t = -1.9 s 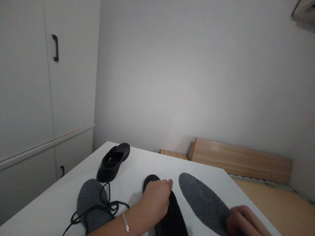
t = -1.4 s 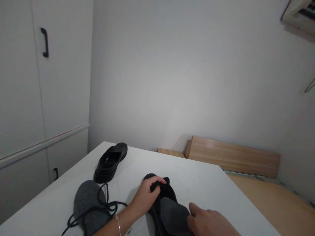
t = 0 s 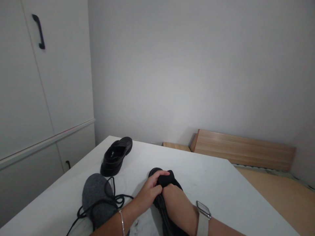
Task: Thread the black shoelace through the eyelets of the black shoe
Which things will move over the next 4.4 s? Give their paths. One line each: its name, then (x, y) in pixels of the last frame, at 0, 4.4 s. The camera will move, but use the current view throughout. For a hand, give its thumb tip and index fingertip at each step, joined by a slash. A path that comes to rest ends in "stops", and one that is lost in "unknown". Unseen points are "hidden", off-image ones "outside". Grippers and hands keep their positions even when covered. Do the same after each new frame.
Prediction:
black lace-up shoe: (166, 203) (157, 201)
black shoelace: (101, 203) (176, 168)
left hand: (161, 192)/(169, 175) (80, 159)/(82, 145)

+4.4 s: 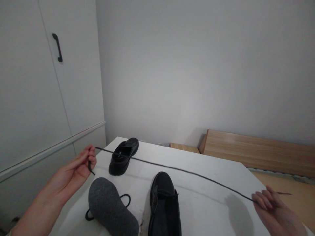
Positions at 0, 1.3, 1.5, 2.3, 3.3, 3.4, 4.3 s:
black lace-up shoe: (164, 207) (164, 207) (164, 207) (164, 207) (165, 196) (166, 199) (165, 211)
black shoelace: (180, 170) (158, 169) (157, 170) (156, 171) (154, 171) (154, 172) (144, 205)
left hand: (90, 159)/(91, 146) (150, 179)/(151, 183) (150, 184)/(150, 189) (148, 190)/(148, 196) (157, 188)/(161, 190) (163, 189)/(159, 192) (172, 175)/(171, 179)

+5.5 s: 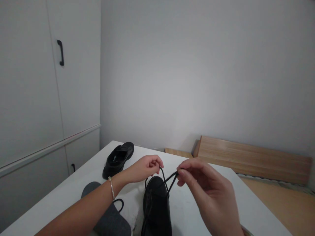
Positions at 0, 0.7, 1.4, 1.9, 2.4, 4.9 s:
black shoelace: (166, 184) (167, 161) (172, 173) (173, 178) (161, 190) (158, 194)
left hand: (160, 169)/(162, 168) (172, 212)/(170, 201) (192, 142)/(185, 131) (178, 126)/(175, 129) (102, 147)/(104, 151) (155, 212)/(155, 195)
right hand: (180, 170)/(179, 172) (186, 108)/(188, 104) (194, 110)/(197, 106) (223, 117)/(231, 115) (244, 191)/(244, 190) unknown

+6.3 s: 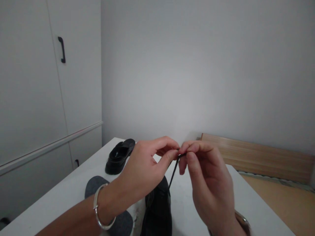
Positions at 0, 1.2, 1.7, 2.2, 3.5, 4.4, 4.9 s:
black shoelace: (171, 180) (159, 187) (159, 189) (159, 190) hidden (165, 190) (164, 186)
left hand: (178, 149)/(182, 153) (117, 160)/(116, 159) (143, 184)/(145, 188) (147, 192)/(151, 196) (155, 190)/(159, 196) (175, 174)/(173, 173) (164, 170)/(167, 167)
right hand: (191, 151)/(187, 152) (219, 189)/(216, 185) (178, 198)/(177, 205) (174, 201)/(169, 203) (169, 199)/(160, 198) (172, 174)/(172, 173) (178, 174)/(177, 172)

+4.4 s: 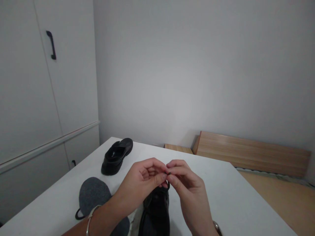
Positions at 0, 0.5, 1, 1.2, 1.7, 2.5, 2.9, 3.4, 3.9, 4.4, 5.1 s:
black shoelace: (159, 193) (159, 188) (156, 193) (157, 192) (156, 194) (157, 193) (160, 188) (158, 192) (156, 195) (164, 192) (167, 196)
left hand: (171, 176)/(169, 174) (160, 171)/(163, 167) (133, 173)/(133, 174) (143, 191)/(145, 194) (150, 197)/(149, 201) (149, 200)/(154, 208) (162, 191)/(164, 190) (159, 199)/(165, 203) (143, 193)/(140, 198) (167, 196)/(163, 192) (163, 194)/(160, 198)
right hand: (168, 175)/(167, 175) (174, 175)/(173, 172) (192, 192)/(190, 192) (174, 201)/(168, 205) (170, 202)/(162, 205) (167, 205)/(159, 207) (166, 187)/(162, 193) (160, 191)/(154, 197) (177, 198)/(177, 204) (169, 192)/(167, 196) (187, 197)/(184, 201)

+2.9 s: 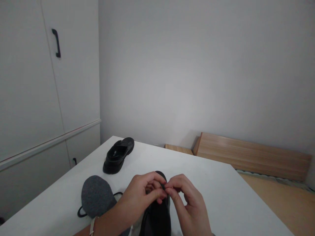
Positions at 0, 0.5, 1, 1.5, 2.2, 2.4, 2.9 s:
black shoelace: (163, 188) (161, 192) (159, 195) (167, 191) (169, 196) (168, 205) hidden
left hand: (166, 191)/(167, 189) (162, 199)/(168, 203) (146, 192)/(143, 197) (170, 196)/(166, 191) (166, 194)/(162, 197) (164, 203)/(164, 200) (160, 201)/(168, 206)
right hand: (170, 187)/(166, 193) (164, 191)/(157, 197) (179, 198)/(179, 204) (172, 192)/(170, 195) (189, 197)/(186, 201) (181, 217)/(181, 222) (164, 195)/(161, 200)

